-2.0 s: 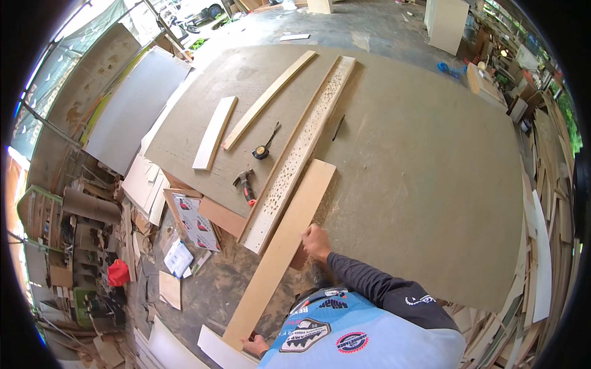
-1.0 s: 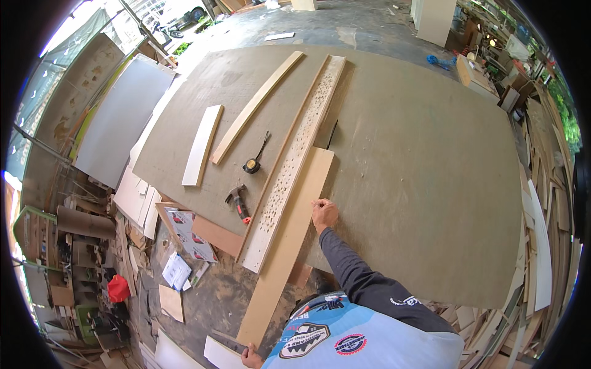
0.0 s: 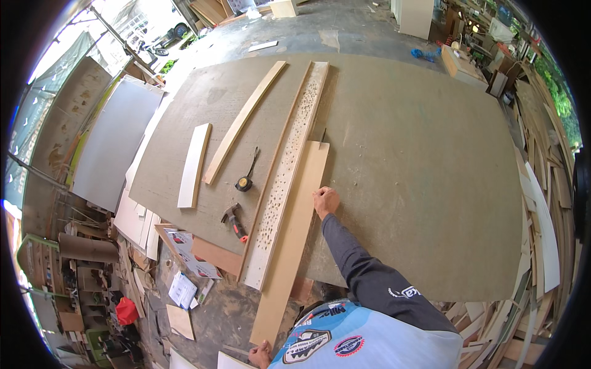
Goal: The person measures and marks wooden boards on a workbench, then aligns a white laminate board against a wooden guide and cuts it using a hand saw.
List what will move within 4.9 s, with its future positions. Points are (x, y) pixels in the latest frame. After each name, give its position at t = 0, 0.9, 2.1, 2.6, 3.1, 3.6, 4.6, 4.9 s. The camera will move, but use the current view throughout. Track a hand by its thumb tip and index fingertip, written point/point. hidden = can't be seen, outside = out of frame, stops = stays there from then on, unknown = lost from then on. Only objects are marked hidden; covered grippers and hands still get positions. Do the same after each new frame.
long wooden board with one white laminate face: (293, 240) (298, 228) (304, 210) (306, 195) (306, 193) (311, 187) (317, 164) (316, 163)
left hand: (262, 341)/(260, 347) (267, 333)/(263, 340) (274, 313)/(270, 321) (279, 295)/(274, 304) (280, 287)/(276, 295) (281, 284)/(276, 293) (292, 250)/(288, 260) (292, 253)/(288, 261)
right hand: (314, 192)/(318, 196) (312, 210)/(316, 214) (311, 222)/(313, 224) (314, 202)/(318, 205) (310, 214)/(314, 218) (309, 226)/(311, 229) (317, 197)/(319, 199) (312, 223)/(313, 225)

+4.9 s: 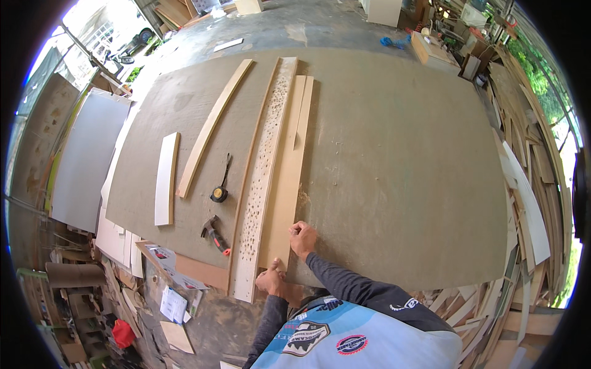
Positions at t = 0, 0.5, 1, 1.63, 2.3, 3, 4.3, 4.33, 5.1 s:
long wooden board with one white laminate face: (289, 166) (290, 153) (292, 139) (292, 133) (297, 115) (297, 115) (300, 103) (300, 103) (298, 94)
left hand: (275, 260)/(272, 269) (277, 242)/(275, 252) (281, 222)/(279, 227) (282, 212)/(280, 220) (285, 188)/(284, 196) (277, 198)/(274, 189) (279, 178)/(282, 162) (279, 177)/(282, 161) (281, 163)/(285, 149)
right hand: (291, 228)/(293, 229) (293, 212)/(296, 214) (295, 188)/(298, 190) (292, 210)/(295, 211) (295, 186)/(298, 186) (295, 198)/(295, 195) (303, 176)/(301, 170) (303, 176)/(301, 170) (305, 160)/(303, 156)

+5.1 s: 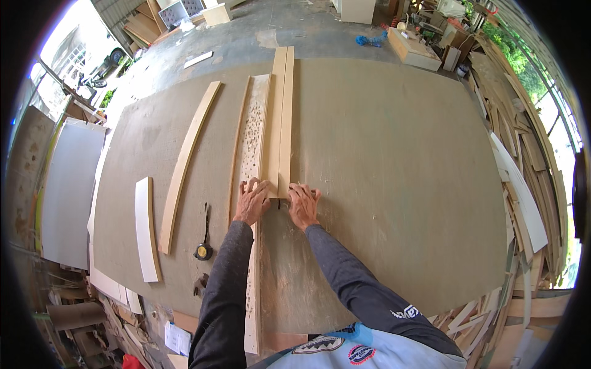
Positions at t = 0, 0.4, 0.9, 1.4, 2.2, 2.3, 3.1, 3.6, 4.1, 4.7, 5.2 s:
long wooden board with one white laminate face: (276, 120) (276, 109) (277, 91) (232, 97) (186, 153) (184, 156) stops
narrow wooden strip: (286, 120) (295, 105) (303, 92) (288, 93) (342, 147) (346, 165) (329, 225) (371, 230) (387, 232) (393, 236) (395, 235)
left hand: (266, 203)/(268, 187) (266, 184)/(268, 170) (282, 149)/(266, 132) (210, 126)/(208, 132) (166, 240)/(151, 236) (171, 250)/(159, 245) (337, 307)/(327, 305) (368, 309)/(355, 306) (368, 315)/(359, 309) (372, 325)/(363, 318) (350, 343)/(340, 337)
right hand: (291, 198)/(289, 193) (306, 173)/(305, 171) (311, 153)/(319, 147) (304, 155)/(310, 144) (377, 243)/(386, 233) (378, 262)/(388, 250) (363, 312)/(366, 312) (481, 283)/(474, 278) (477, 275)/(468, 278) (475, 275)/(485, 277) (384, 300)/(392, 287)

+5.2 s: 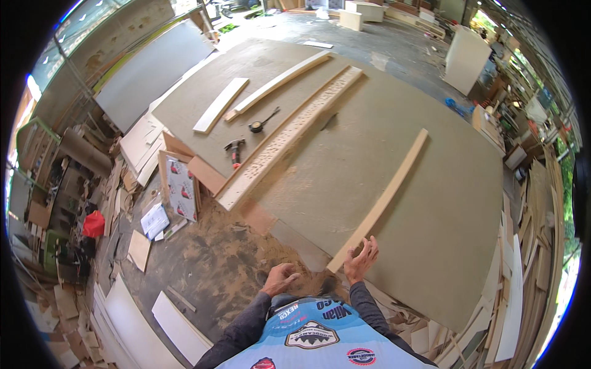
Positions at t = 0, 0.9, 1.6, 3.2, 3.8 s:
long wooden board with one white laminate face: (280, 79) (280, 79) (280, 79) (239, 102) (231, 103)
long plain wooden board: (277, 87) (277, 87) (277, 87) (236, 102) (235, 102)
left hand: (299, 276)/(294, 269) (202, 230)/(202, 229) (178, 184)/(175, 183) (205, 129)/(207, 134) (205, 135)/(204, 128)
right hand: (352, 249)/(364, 240) (248, 207)/(250, 200) (235, 134)/(244, 130) (201, 141)/(209, 144) (212, 140)/(222, 146)

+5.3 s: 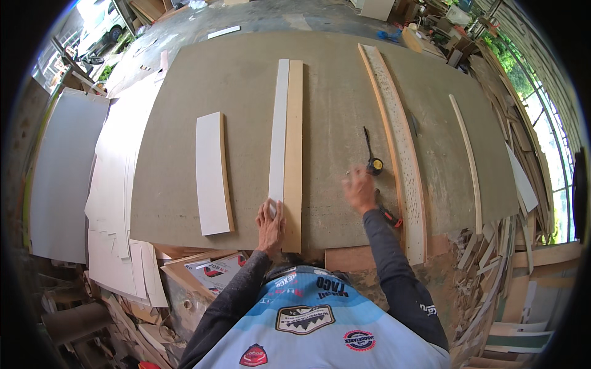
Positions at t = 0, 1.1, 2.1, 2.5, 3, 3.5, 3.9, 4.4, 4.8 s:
black and yellow tape measure: (375, 166) (315, 227) (342, 217) (346, 218) stops
left hand: (286, 222)/(276, 201) (293, 238)/(285, 219) (270, 218)/(257, 208) (307, 247)/(300, 218) (306, 246)/(298, 216) stops
right hand: (345, 182)/(352, 169) (305, 236)/(312, 224) (337, 222)/(338, 212) stops

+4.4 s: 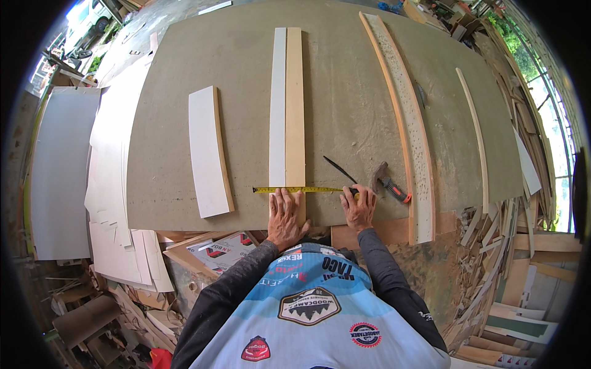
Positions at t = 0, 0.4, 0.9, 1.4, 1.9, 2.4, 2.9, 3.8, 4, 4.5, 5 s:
narrow wooden strip: (478, 137) (478, 137) (478, 137) (478, 137) (478, 137) (478, 137) (478, 137) (475, 141) (475, 141) (476, 142) (472, 167)
black and yellow tape measure: (352, 193) (352, 193) (352, 194) (348, 191) (373, 217) (455, 247) (492, 235) (494, 195) (494, 194) (496, 194) (483, 197)
left hand: (309, 222)/(298, 192) (308, 222)/(298, 192) (307, 222)/(298, 193) (303, 220)/(295, 191) (330, 228)/(326, 209) (429, 232)/(428, 230) (465, 210)/(458, 206) (470, 202)/(466, 194) (470, 201)/(466, 193) (472, 199)/(464, 195) (461, 239)/(450, 238)
right hand: (344, 197)/(346, 188) (344, 196)/(345, 188) (343, 197)/(345, 189) (340, 195)/(342, 187) (368, 219)/(373, 211) (454, 245)/(455, 243) (490, 235)/(491, 232) (493, 197)/(493, 193) (493, 197)/(493, 192) (494, 195)/(494, 190) (485, 192)/(481, 188)

